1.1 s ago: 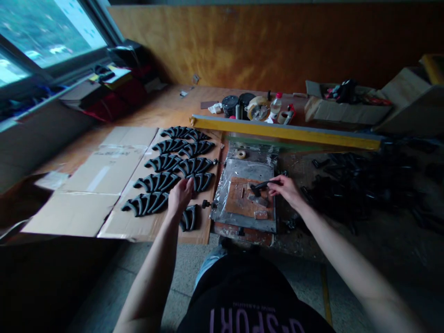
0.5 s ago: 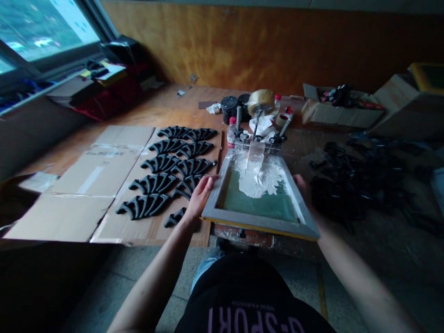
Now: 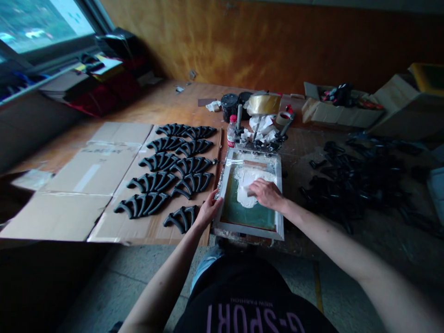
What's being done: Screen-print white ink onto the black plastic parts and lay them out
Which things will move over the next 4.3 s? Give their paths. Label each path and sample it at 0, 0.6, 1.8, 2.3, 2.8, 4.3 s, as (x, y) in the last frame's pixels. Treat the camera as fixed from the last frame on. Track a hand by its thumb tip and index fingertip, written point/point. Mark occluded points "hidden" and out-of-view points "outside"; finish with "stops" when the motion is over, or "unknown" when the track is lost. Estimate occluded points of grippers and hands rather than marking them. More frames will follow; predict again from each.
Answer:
screen-printing frame with yellow edge: (251, 194) (251, 196) (294, 137) (294, 137) (258, 193) (281, 157)
ink-covered squeegee: (253, 189) (251, 179) hidden hidden (256, 155) hidden
black plastic handle: hidden hidden (163, 235) (178, 216) (168, 223) (168, 223)
black plastic handle: hidden hidden (307, 194) (261, 194) hidden (254, 194)
left hand: (221, 199)/(218, 191) (222, 197)/(218, 189) (173, 230)/(178, 235) (189, 208)/(185, 216) (213, 180)/(221, 181) (204, 139)/(223, 143)
right hand: (256, 191)/(252, 192) (250, 188)/(246, 182) (303, 185)/(306, 189) (264, 194)/(261, 189) (289, 172)/(282, 167) (279, 169)/(281, 170)

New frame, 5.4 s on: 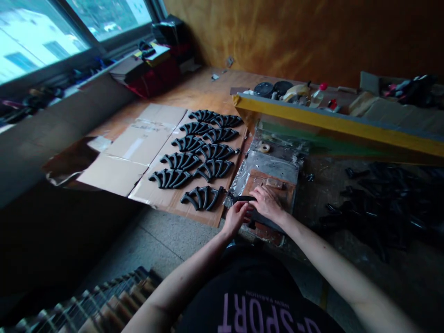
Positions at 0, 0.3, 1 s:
black plastic handle: (240, 199) (226, 195) (186, 198)
left hand: (249, 203)/(249, 204) (233, 196)/(236, 203) (191, 196)/(189, 204)
right hand: (253, 200)/(252, 197) (237, 203)/(236, 203) (204, 213)/(207, 201)

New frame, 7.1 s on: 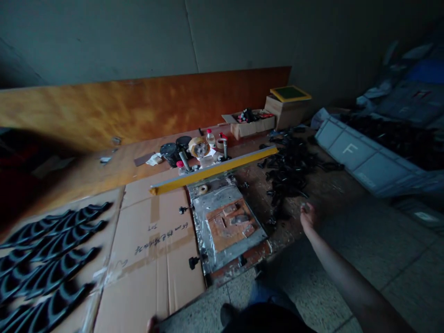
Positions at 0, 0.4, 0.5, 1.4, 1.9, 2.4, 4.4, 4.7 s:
screen-printing frame with yellow edge: (216, 171) (216, 171) (216, 171) (229, 196) (230, 216) (230, 215) (226, 171) (231, 215)
ink-covered squeegee: hidden hidden hidden (212, 174) (219, 197) (230, 220) hidden (219, 192)
black plastic handle: hidden (290, 188) (287, 188) hidden hidden hidden hidden (186, 237)
right hand: (302, 207)/(306, 203) (291, 196)/(288, 191) (288, 196)/(285, 192) (246, 199)/(243, 198) (224, 203)/(220, 202) (237, 222)/(234, 225) (231, 218)/(237, 212) (250, 185)/(247, 183)

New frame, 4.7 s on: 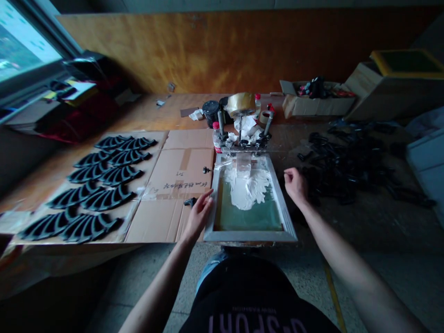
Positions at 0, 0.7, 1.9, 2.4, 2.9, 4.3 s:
screen-printing frame with yellow edge: (248, 197) (245, 195) (258, 144) (258, 144) (250, 194) (262, 149)
ink-covered squeegee: (243, 167) (244, 194) hidden hidden (245, 160) (245, 160)
black plastic handle: hidden hidden (194, 201) (189, 204) (180, 208) (180, 208)
black plastic handle: hidden hidden hidden (265, 185) hidden (174, 214)
left hand: (213, 199)/(212, 192) (217, 204)/(214, 196) (207, 202)/(208, 208) unknown
right hand: (281, 174)/(278, 170) (251, 198)/(248, 200) (265, 187)/(262, 189) (267, 190)/(262, 181) (275, 177)/(270, 178) (271, 168)/(273, 172)

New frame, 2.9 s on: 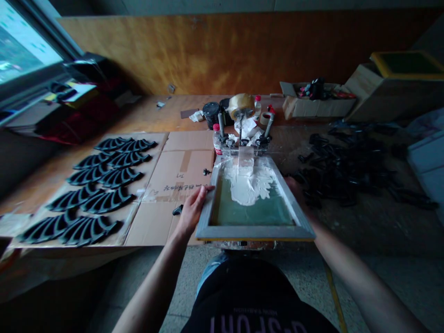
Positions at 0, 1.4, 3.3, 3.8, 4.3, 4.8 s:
screen-printing frame with yellow edge: (251, 197) (263, 152) (249, 200) (245, 197) (246, 198) (262, 154)
ink-covered squeegee: (246, 160) (246, 160) (246, 160) (243, 191) (247, 199) hidden
left hand: (205, 188)/(213, 187) (191, 155)/(207, 156) (208, 198)/(213, 194) (218, 207)/(215, 200) (217, 206)/(213, 199) (190, 157)/(207, 156)
right hand: (275, 180)/(271, 180) (272, 170)/(274, 174) unknown

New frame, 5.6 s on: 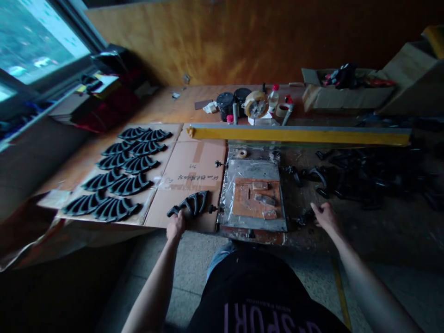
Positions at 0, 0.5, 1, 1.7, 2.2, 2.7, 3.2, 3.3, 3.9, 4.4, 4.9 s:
screen-printing frame with yellow edge: (291, 137) (291, 137) (291, 137) (263, 193) (257, 192) (258, 193) (294, 134) (291, 138) stops
ink-covered squeegee: hidden hidden hidden (261, 157) (257, 195) (257, 178) hidden hidden hidden hidden hidden
black plastic handle: (175, 212) (188, 206) (179, 209) stops
black plastic handle: hidden hidden (302, 193) hidden hidden hidden (260, 192) (257, 192) (166, 222) (171, 198) (171, 197)
left hand: (182, 208)/(185, 215) (193, 194)/(191, 203) (216, 162)/(218, 165) (219, 185)/(224, 184) (228, 199)/(225, 192) (227, 197)/(224, 189) (205, 142)/(221, 142) (221, 166)/(231, 165) (175, 214)/(182, 221) (177, 198)/(176, 205) (198, 200)/(193, 193)
right hand: (310, 204)/(315, 208) (304, 200)/(303, 195) (298, 195)/(297, 186) unknown

